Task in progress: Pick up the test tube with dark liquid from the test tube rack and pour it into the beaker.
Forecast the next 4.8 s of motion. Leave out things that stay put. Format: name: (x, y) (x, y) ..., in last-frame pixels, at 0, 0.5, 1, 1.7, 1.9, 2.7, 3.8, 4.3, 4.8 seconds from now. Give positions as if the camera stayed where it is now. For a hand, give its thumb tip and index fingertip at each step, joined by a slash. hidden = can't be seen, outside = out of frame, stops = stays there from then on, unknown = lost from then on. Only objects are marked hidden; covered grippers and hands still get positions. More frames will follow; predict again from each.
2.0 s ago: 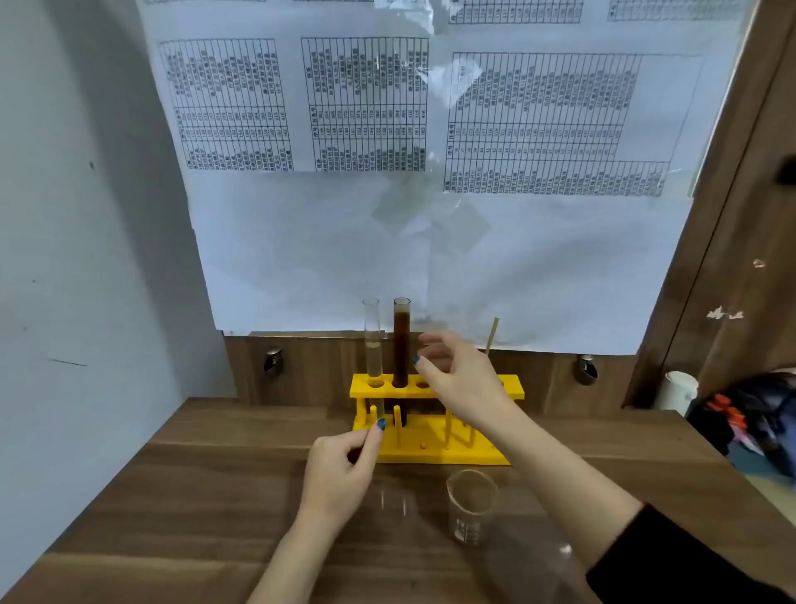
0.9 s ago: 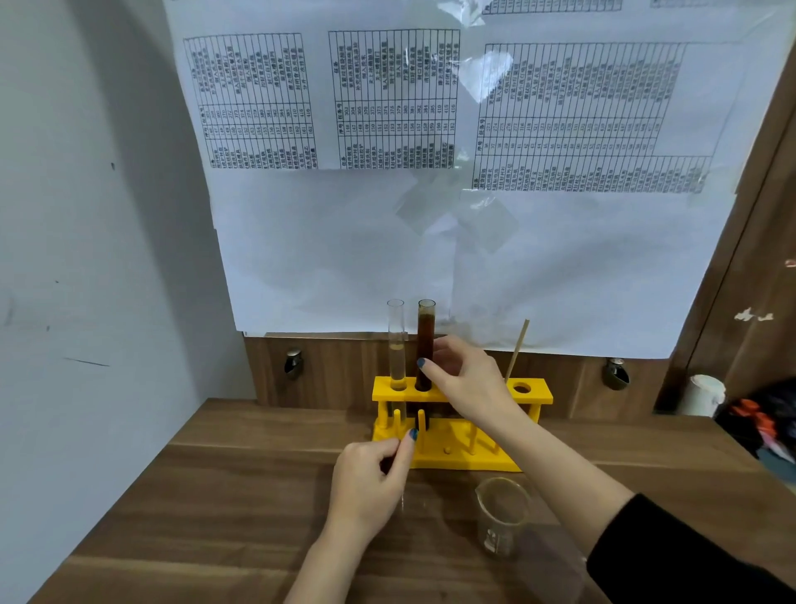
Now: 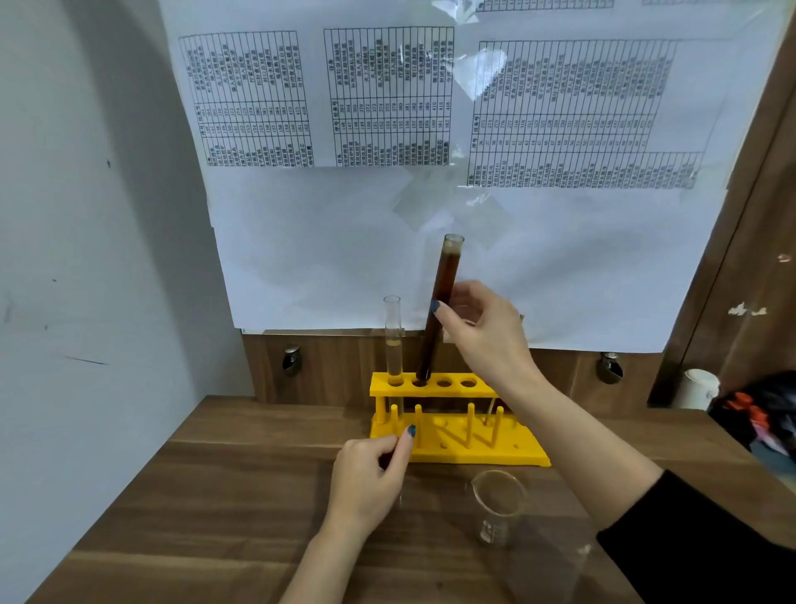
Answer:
test tube with dark brown liquid: (438, 310) (503, 299) (594, 367) (593, 427) (585, 429) (553, 447) (536, 444) stops
small glass beaker: (495, 507) (495, 507) (495, 507) (497, 508) (497, 507) (462, 448) (454, 451) stops
left hand: (410, 434)/(404, 481) (427, 441)/(416, 481) (475, 493)/(471, 479) (504, 538)/(496, 490) (507, 538)/(498, 490) (474, 477)/(464, 443) (465, 479)/(456, 447) stops
right hand: (438, 301)/(438, 289) (501, 288)/(499, 276) (588, 357)/(586, 341) (583, 422)/(584, 398) (576, 425)/(575, 401) (539, 445)/(528, 418) (533, 454)/(512, 420) (532, 452)/(510, 426) (533, 450)/(511, 427)

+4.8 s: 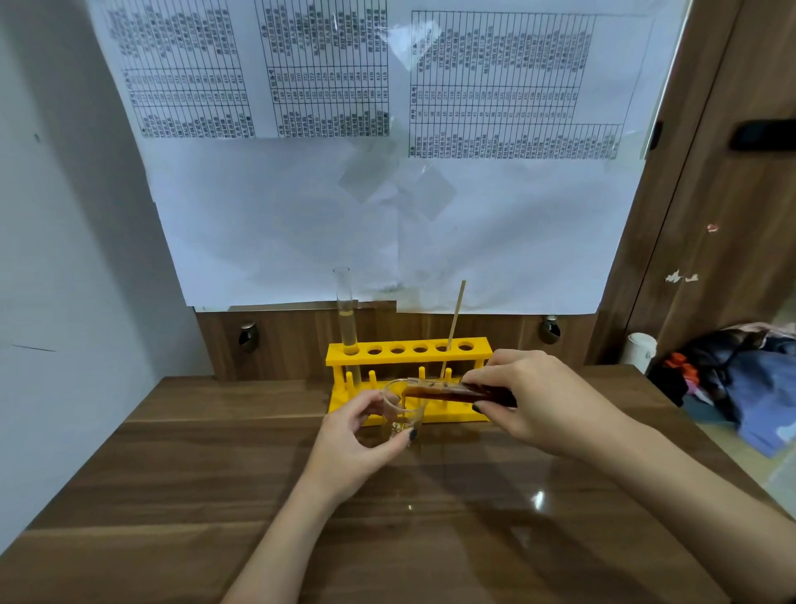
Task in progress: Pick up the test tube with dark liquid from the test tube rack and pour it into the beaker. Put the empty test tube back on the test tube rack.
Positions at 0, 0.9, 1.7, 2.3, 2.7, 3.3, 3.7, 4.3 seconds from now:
test tube with dark brown liquid: (469, 392) (467, 390) (469, 390) (477, 399) (486, 377) (421, 261) (402, 271) (397, 298)
small glass beaker: (403, 412) (401, 413) (401, 408) (395, 399) (392, 397) (396, 408) (383, 401) (369, 394)
left hand: (409, 434)/(404, 406) (412, 433)/(404, 405) (407, 430)/(402, 403) (401, 423)/(395, 395) (402, 419)/(393, 393) (402, 428)/(397, 400) (391, 423)/(384, 396) (379, 412)/(370, 388)
right hand: (470, 400)/(452, 382) (470, 396)/(450, 373) (468, 399)/(451, 373) (472, 411)/(458, 384) (476, 372)/(468, 347) (417, 257)/(418, 244) (398, 263)/(399, 254) (392, 290)/(398, 283)

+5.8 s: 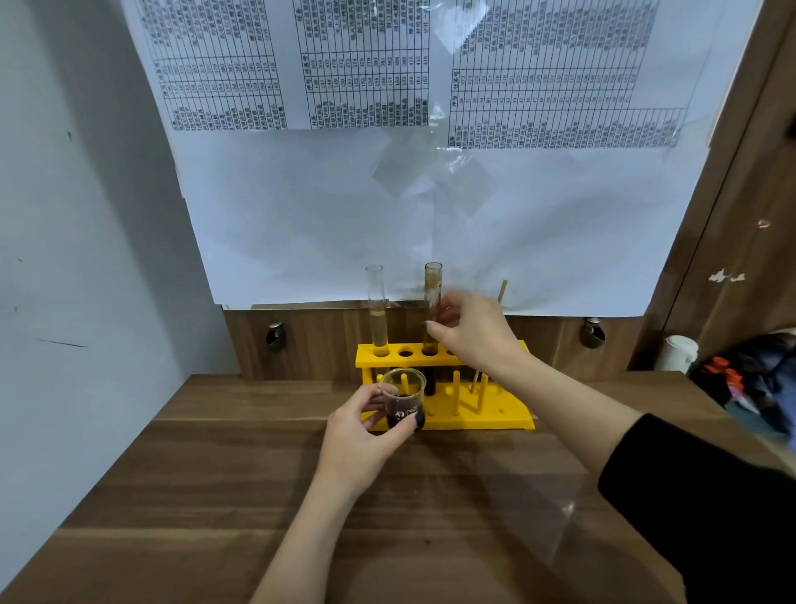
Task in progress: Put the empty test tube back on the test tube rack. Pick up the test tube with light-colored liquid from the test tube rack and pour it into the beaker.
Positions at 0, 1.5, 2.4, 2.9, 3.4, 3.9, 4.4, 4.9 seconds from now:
test tube with pale liquid: (378, 329) (378, 329) (378, 329) (378, 329) (378, 329) (378, 329) (380, 330) (379, 305)
small glass beaker: (403, 400) (469, 449) (474, 460) stops
left hand: (415, 418)/(405, 395) (475, 471)/(476, 432) (483, 482)/(479, 443) (459, 440)/(458, 416) (371, 365)/(379, 354) (386, 331)/(369, 317) (385, 330)/(377, 322) (385, 304)/(375, 295)
right hand: (426, 320)/(432, 312) (486, 462)/(475, 418) (493, 479)/(479, 434) (527, 438)/(512, 419) (541, 427)/(530, 424) (539, 425)/(528, 423) stops

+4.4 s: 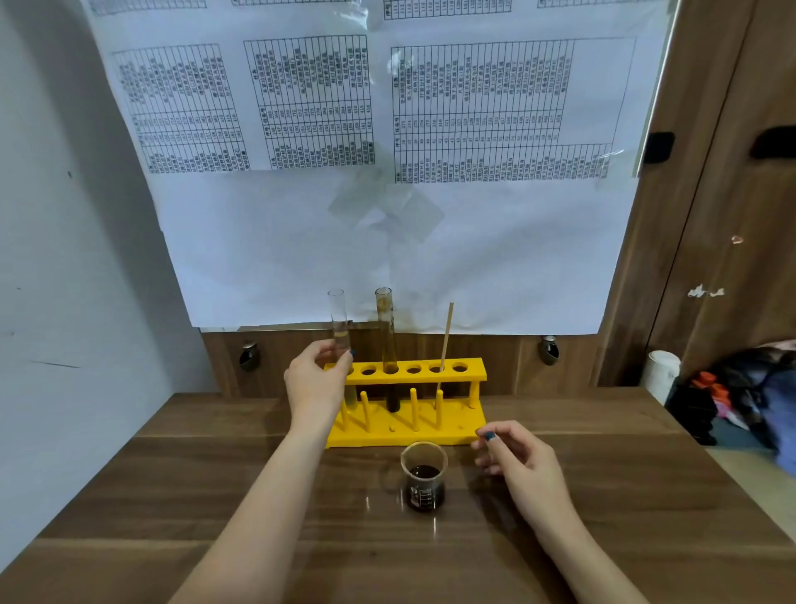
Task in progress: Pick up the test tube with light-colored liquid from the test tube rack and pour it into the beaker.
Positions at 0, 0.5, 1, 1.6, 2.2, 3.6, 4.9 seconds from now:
test tube with pale liquid: (343, 350) (339, 326) (336, 290) (335, 368) (328, 431) (340, 438) (345, 444)
small glass beaker: (424, 477) (424, 477) (424, 477) (424, 477) (424, 477) (439, 459) (430, 474)
left hand: (347, 349)/(341, 342) (344, 326)/(335, 317) (345, 293)/(335, 280) (345, 377)/(337, 352) (346, 431)/(349, 408) (346, 453)/(349, 425) (347, 451)/(356, 429)
right hand: (487, 437)/(475, 437) (485, 438)/(473, 437) (487, 440)/(475, 440) (480, 445)/(469, 444) (443, 466)/(438, 438) (431, 480)/(434, 433) (427, 494)/(426, 446)

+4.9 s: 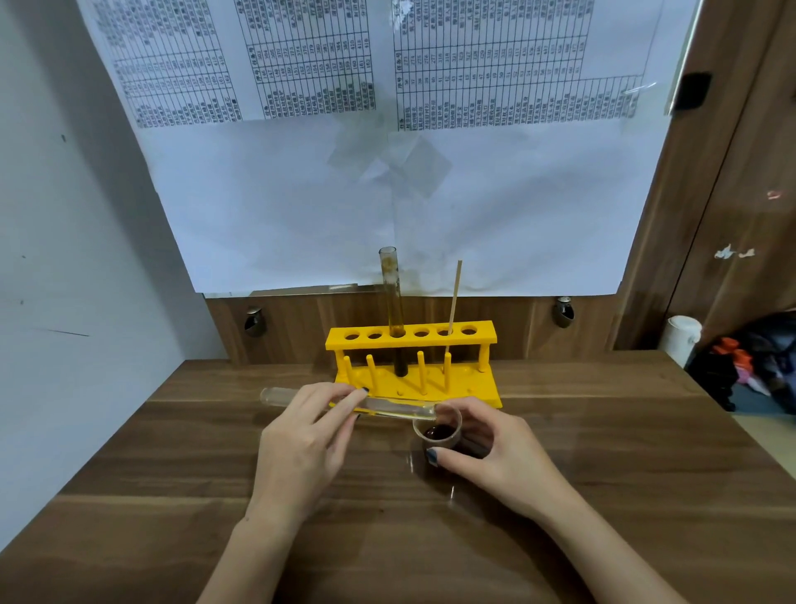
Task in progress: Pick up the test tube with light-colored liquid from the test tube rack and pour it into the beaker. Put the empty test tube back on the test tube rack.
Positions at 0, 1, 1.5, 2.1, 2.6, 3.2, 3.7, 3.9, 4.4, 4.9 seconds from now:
test tube with pale liquid: (350, 405) (349, 404) (351, 404) (351, 403) (343, 402) (320, 345) (304, 283) (313, 272) (338, 285) (346, 309)
left hand: (353, 413)/(362, 392) (352, 414)/(360, 392) (355, 417)/(360, 389) (358, 418)/(359, 389) (358, 411)/(356, 381) (330, 356)/(319, 328) (313, 290)/(301, 271) (320, 279)/(309, 262) (342, 285)/(333, 269) (352, 310)/(344, 297)
right hand: (434, 455)/(434, 408) (432, 457)/(432, 412) (433, 454)/(433, 409) (433, 461)/(431, 417) (438, 467)/(430, 412) (506, 400)/(490, 393) stops

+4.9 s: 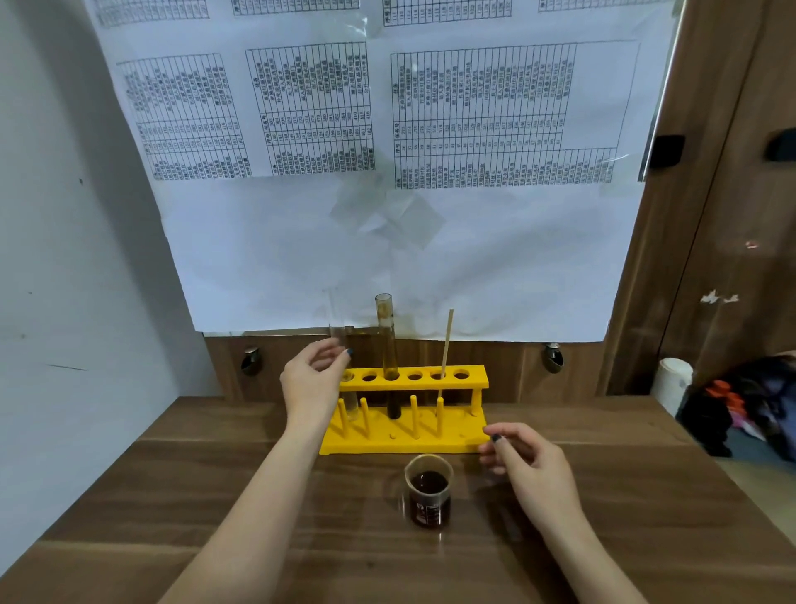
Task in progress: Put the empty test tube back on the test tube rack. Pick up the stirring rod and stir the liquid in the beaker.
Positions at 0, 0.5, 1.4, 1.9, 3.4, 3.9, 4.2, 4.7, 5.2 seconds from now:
wooden stirring rod: (444, 361) (444, 361) (444, 361) (444, 361) (500, 373) (434, 417) (444, 420) (443, 423) (433, 427)
left hand: (347, 353)/(340, 340) (347, 358)/(340, 345) (329, 419)/(324, 396) (337, 454)/(343, 437) (382, 482)/(387, 473) (371, 475)/(378, 471) (365, 466)/(373, 469) stops
right hand: (497, 441)/(482, 435) (497, 442)/(482, 435) (501, 447)/(486, 440) (487, 398)/(478, 388) (515, 358)/(507, 361) (436, 400)/(434, 406) (441, 401)/(443, 415) (442, 403)/(440, 415) (433, 409)/(429, 421)

